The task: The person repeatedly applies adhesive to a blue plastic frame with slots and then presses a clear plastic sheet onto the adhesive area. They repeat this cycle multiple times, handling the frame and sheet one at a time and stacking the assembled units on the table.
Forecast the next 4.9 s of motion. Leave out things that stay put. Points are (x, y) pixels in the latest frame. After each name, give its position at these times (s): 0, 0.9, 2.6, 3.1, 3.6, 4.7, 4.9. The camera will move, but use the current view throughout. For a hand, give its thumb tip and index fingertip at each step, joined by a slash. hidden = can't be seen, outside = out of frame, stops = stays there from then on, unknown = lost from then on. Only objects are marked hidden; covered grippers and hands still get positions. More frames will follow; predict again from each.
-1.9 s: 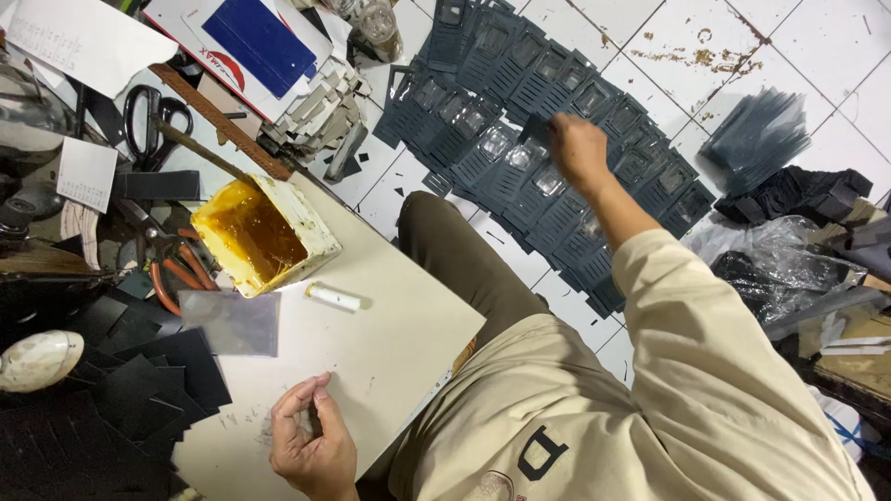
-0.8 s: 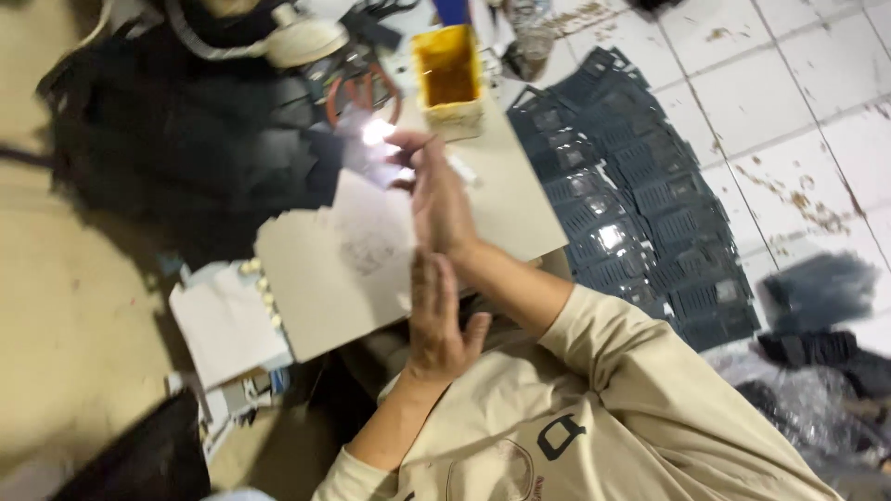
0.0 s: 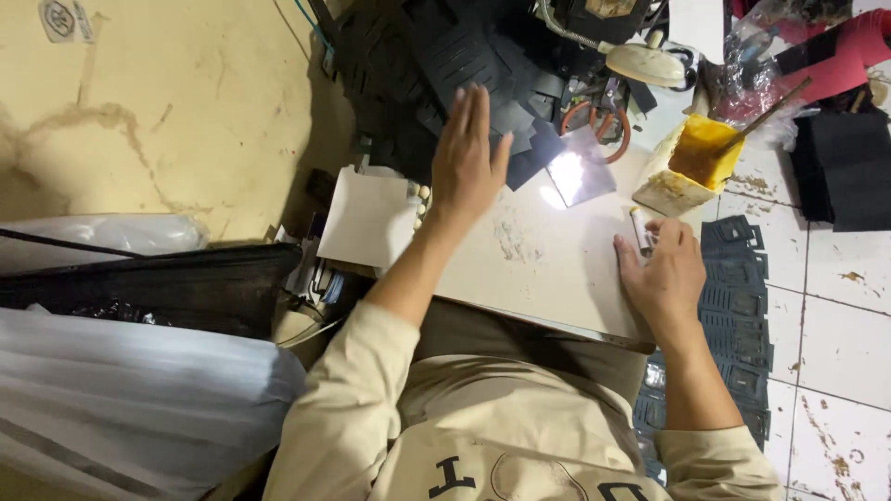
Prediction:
blue slotted frame: (466, 70) (523, 123) (538, 247) (539, 246) (537, 242) (524, 237) (531, 238)
white glue applicator stick: (642, 230) (756, 211) hidden (743, 145) (590, 215) (554, 231) (551, 245)
left hand: (508, 134)/(481, 88) (485, 152)/(479, 132) (502, 249)/(476, 204) (505, 257)/(482, 214) (510, 257)/(482, 215) (512, 257)/(482, 223) (512, 258)/(482, 223)
right hand: (621, 239)/(653, 227) (749, 222)/(766, 206) unknown

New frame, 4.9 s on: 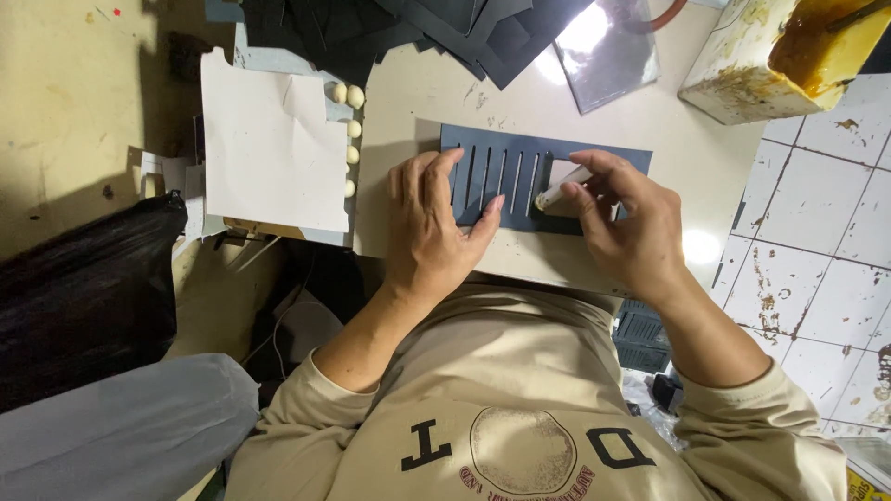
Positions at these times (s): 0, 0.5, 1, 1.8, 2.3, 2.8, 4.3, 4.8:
blue slotted frame: (537, 182) (549, 172) (540, 159) (533, 152) (536, 155) (531, 158) (541, 164) (535, 169)
white glue applicator stick: (562, 188) (618, 202) (612, 183) (553, 159) (562, 156) (559, 155) (603, 151) (577, 170)
left hand: (503, 200)/(464, 152) (513, 127)/(544, 57) (499, 138)/(462, 66) (528, 236)/(529, 224) (527, 235)/(528, 222) (528, 222)/(528, 225) (517, 226)/(518, 231) (441, 160)/(441, 127)
right hand: (568, 182)/(571, 155) (621, 210)/(638, 186) (634, 188)/(649, 163) (558, 154)/(563, 125) (567, 151)/(577, 123) (565, 150)/(576, 120) (627, 141)/(625, 118) (587, 168)/(595, 135)

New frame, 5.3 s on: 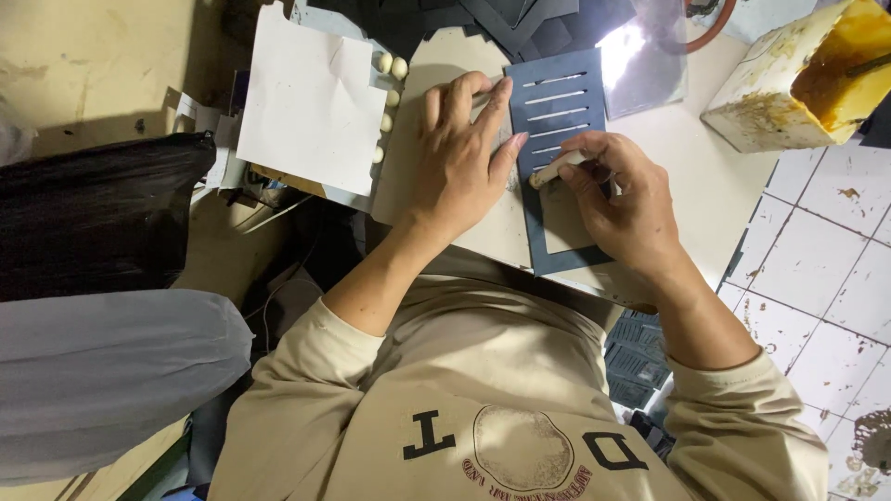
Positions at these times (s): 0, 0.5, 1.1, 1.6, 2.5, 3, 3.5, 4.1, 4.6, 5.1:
blue slotted frame: (567, 157) (559, 157) (559, 162) (558, 158) (580, 203) (640, 215) (621, 211) (608, 197) (609, 198) (595, 197)
white glue applicator stick: (558, 167) (557, 233) (561, 192) (550, 255) (854, 93) (857, 128) outside (560, 169) (539, 167) (552, 221)
left hand: (519, 134)/(508, 80) (518, 132)/(503, 69) (516, 133)/(501, 66) (515, 133)/(501, 64) (587, 135)/(631, 104) (592, 148)/(606, 127) (508, 185)/(516, 153) (503, 180)/(510, 155) (500, 183)/(509, 162) (500, 167)/(515, 153)
right hand: (568, 176)/(565, 148) (561, 240)/(554, 221) (565, 202)/(564, 183) (553, 263)/(549, 246) (862, 94)/(883, 73) (870, 132)/(882, 106) outside (566, 168)/(571, 152) (543, 173)/(544, 153) (564, 221)/(551, 209)

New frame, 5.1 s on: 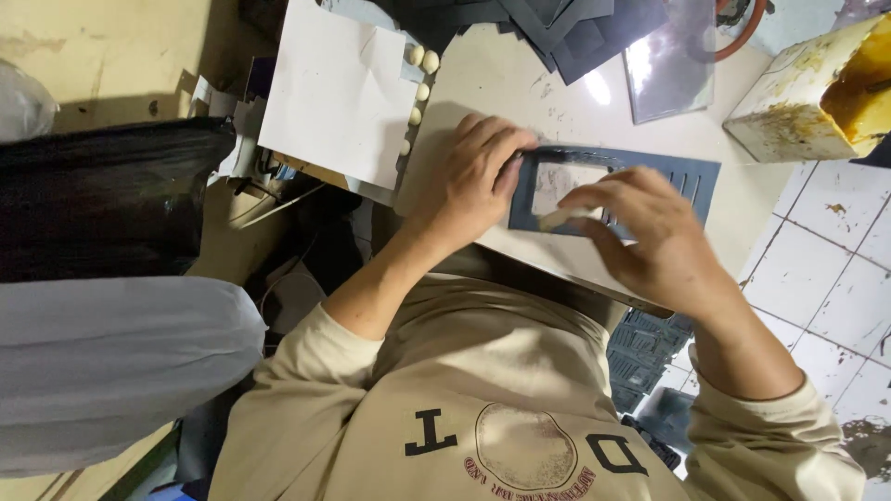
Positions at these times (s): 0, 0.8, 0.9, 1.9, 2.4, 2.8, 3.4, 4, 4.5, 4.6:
blue slotted frame: (613, 192) (606, 195) (609, 195) (596, 197) (610, 198) (591, 214) (570, 195) stops
white glue applicator stick: (568, 214) (552, 221) (564, 223) (626, 186) (793, 265) (829, 221) (740, 178) (757, 205) stops
clear plastic sheet: hidden hidden hidden hidden hidden hidden hidden (685, 80) (755, 66) (780, 56)
stack of clear plastic sheets: (670, 63) (670, 63) (670, 63) (670, 63) (670, 63) (670, 63) (670, 63) (678, 84) (732, 84) (753, 72)
left hand: (517, 159)/(533, 145) (510, 153)/(531, 130) (510, 151)/(531, 130) (516, 150)/(541, 132) (544, 141)/(572, 108) (660, 196)/(667, 180) (585, 140)/(569, 116) (670, 83)/(683, 33) (763, 20)/(785, 20) (793, 9)/(808, 14)
right hand: (580, 215)/(569, 202) (579, 231)/(553, 212) (592, 234)/(565, 218) (630, 188)/(629, 176) (811, 274)/(854, 268) (849, 252)/(862, 245) (743, 218)/(737, 192) (739, 227)/(747, 219) (734, 231)/(775, 212) (738, 231)/(777, 214)

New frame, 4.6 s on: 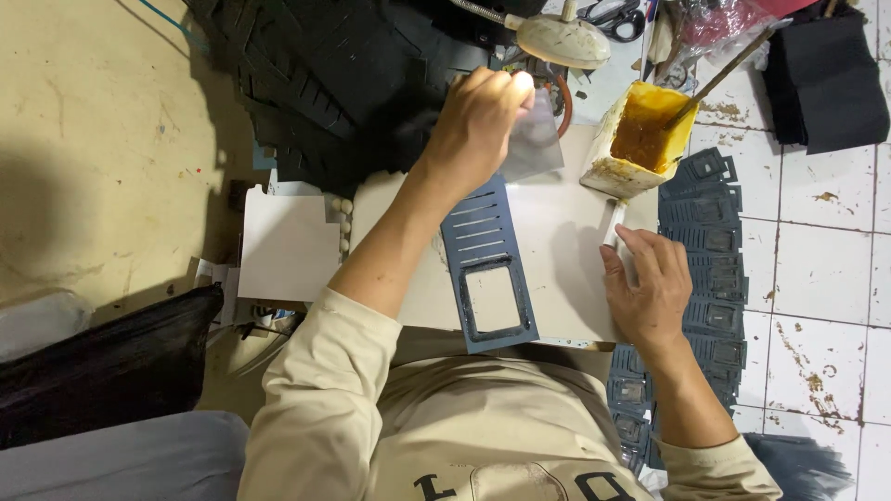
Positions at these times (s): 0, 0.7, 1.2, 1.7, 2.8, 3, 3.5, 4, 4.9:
blue slotted frame: (487, 257) (487, 257) (487, 257) (487, 257) (479, 251) (479, 245) stops
clear plastic sheet: (532, 134) (520, 291) (472, 302) (473, 299) (468, 288) stops
left hand: (523, 106)/(527, 108) (496, 276)/(512, 263) (446, 314)/(444, 324) (449, 307)/(440, 323) (430, 279)/(435, 252) (438, 290)/(438, 263) (440, 293)/(441, 265) (445, 294)/(438, 267) (457, 307)/(437, 273)
right hand: (606, 250)/(619, 229) (542, 310)/(547, 298) (501, 297)/(508, 307) (499, 289)/(511, 304) (495, 267)/(500, 243) (493, 297)/(502, 254) (496, 302)/(501, 256) (463, 277)/(481, 217) (488, 249)/(511, 183)

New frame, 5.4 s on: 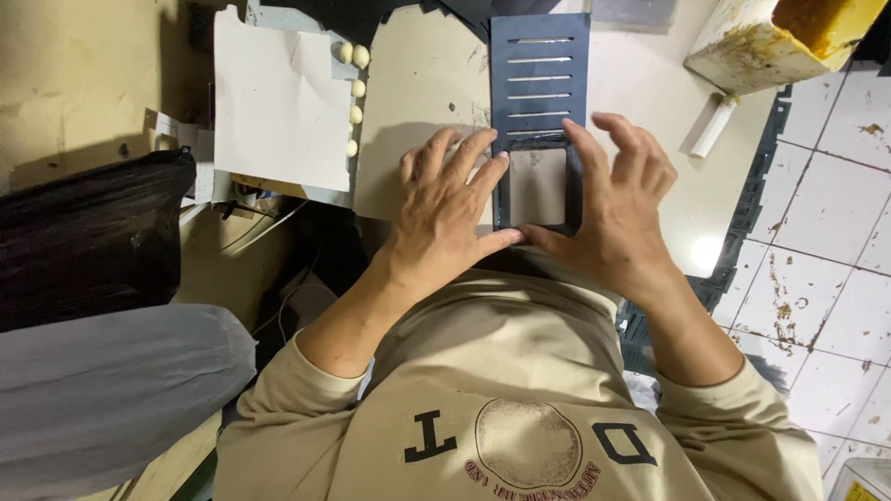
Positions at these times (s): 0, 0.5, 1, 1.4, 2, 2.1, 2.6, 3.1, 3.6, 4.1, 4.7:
blue slotted frame: (537, 132) (536, 136) (550, 135) (579, 207) outside outside (792, 248) (686, 222) hidden hidden hidden
white glue applicator stick: (713, 127) (713, 127) (713, 127) (713, 127) (713, 127) (713, 127) (713, 127) (713, 127) (713, 127) (794, 129) outside
clear plastic sheet: (537, 186) (536, 198) (552, 193) (587, 234) outside (878, 296) (769, 241) hidden hidden hidden hidden
left hand: (515, 234)/(501, 161) (519, 238)/(497, 150) (521, 250)/(535, 221) (523, 254)/(542, 263) (646, 192)/(655, 184) (631, 186)/(637, 179) (611, 190)/(628, 162) (603, 197)/(618, 178) (669, 144)/(639, 161) outside outside
right hand: (523, 231)/(567, 122) (518, 151)/(555, 13) (600, 117)/(599, 22) (636, 289)/(668, 155) outside outside (855, 264)/(856, 260) (674, 219)/(665, 228) (806, 196)/(821, 207) (787, 156)/(800, 140) outside

